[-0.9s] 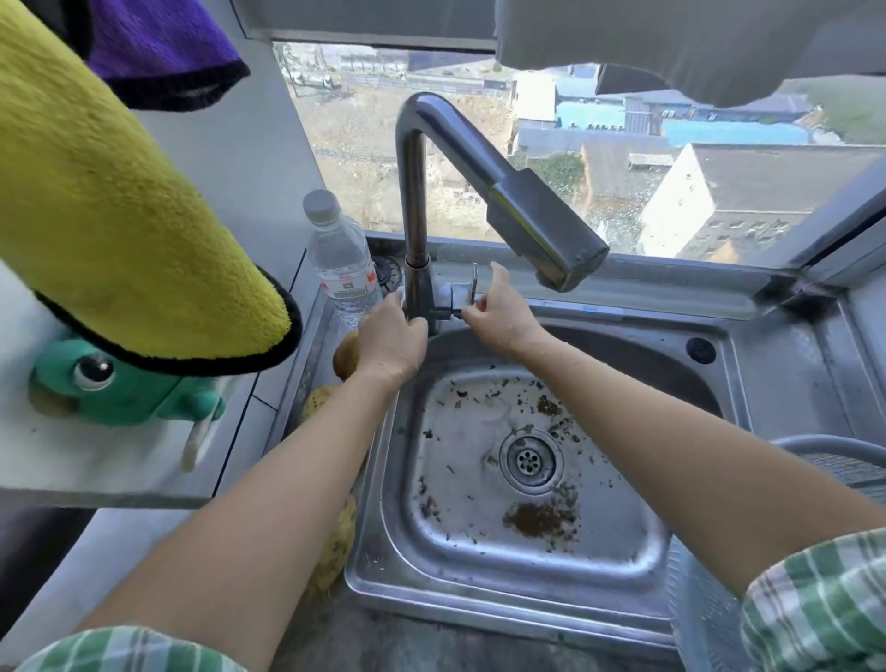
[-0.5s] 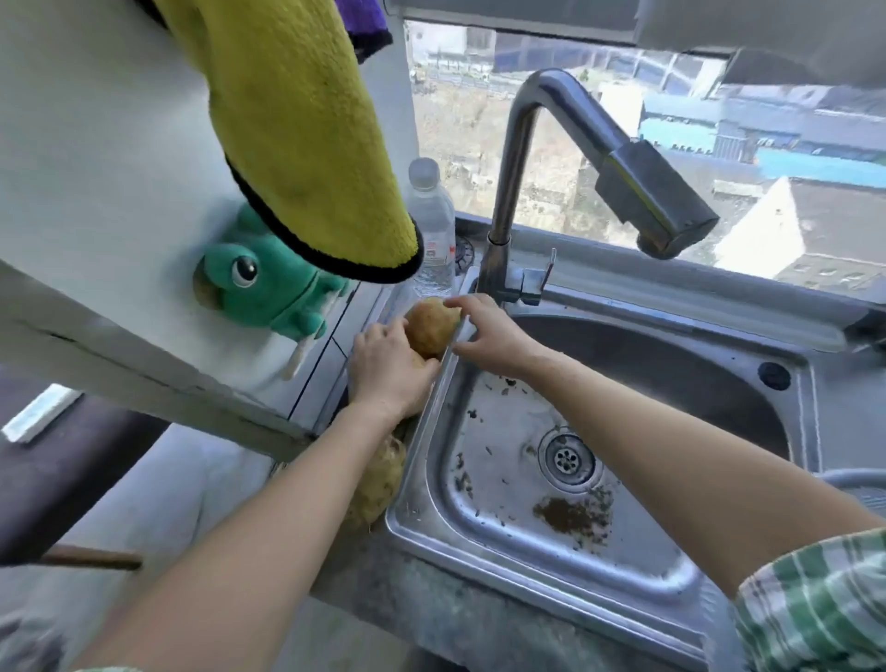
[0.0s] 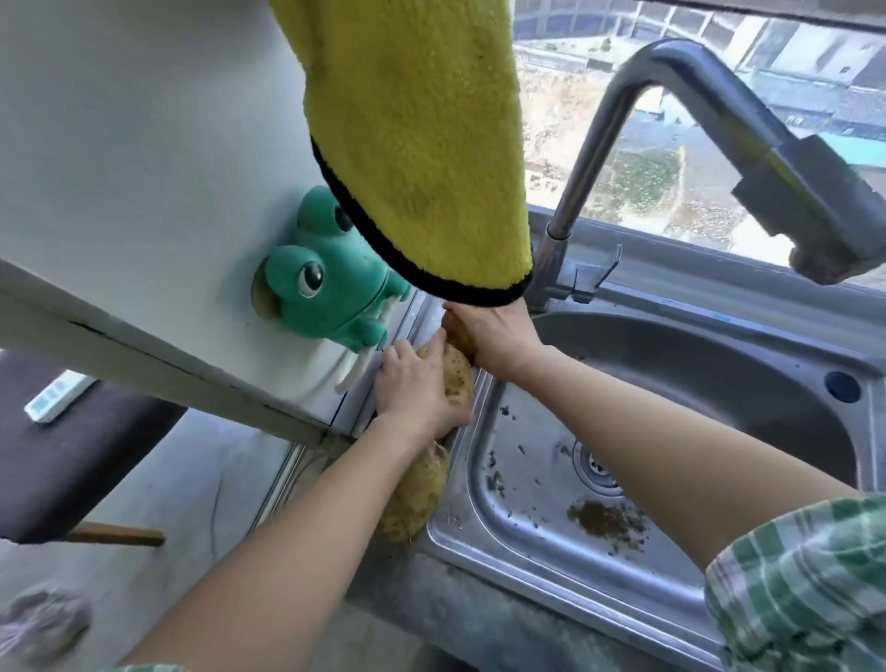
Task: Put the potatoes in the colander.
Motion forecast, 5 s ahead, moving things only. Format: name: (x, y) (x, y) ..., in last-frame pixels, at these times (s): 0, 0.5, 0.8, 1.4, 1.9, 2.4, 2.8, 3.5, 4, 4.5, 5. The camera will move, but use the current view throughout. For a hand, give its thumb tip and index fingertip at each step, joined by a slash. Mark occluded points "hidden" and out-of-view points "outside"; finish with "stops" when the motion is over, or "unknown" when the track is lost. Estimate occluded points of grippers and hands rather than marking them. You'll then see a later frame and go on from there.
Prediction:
small brown potato: (461, 333) (515, 325) (644, 350) outside outside outside outside stops
medium speckled yellow potato: (446, 380) (471, 368) (554, 397) outside outside outside outside stops
large oblong yellow potato: (414, 492) (414, 492) (414, 492) (414, 492) (414, 492) (414, 492) (414, 492) (411, 471) (764, 515) outside outside
left hand: (476, 415)/(437, 326) (498, 406)/(457, 333) (619, 437)/(541, 340) outside outside outside outside (444, 507)/(401, 420) (809, 523)/(706, 416) (872, 589)/(818, 555) (874, 584)/(836, 553)
right hand: (474, 353)/(451, 313) (499, 354)/(517, 292) (599, 372)/(647, 324) outside outside outside outside (487, 513)/(489, 508) (782, 442)/(753, 424) outside outside

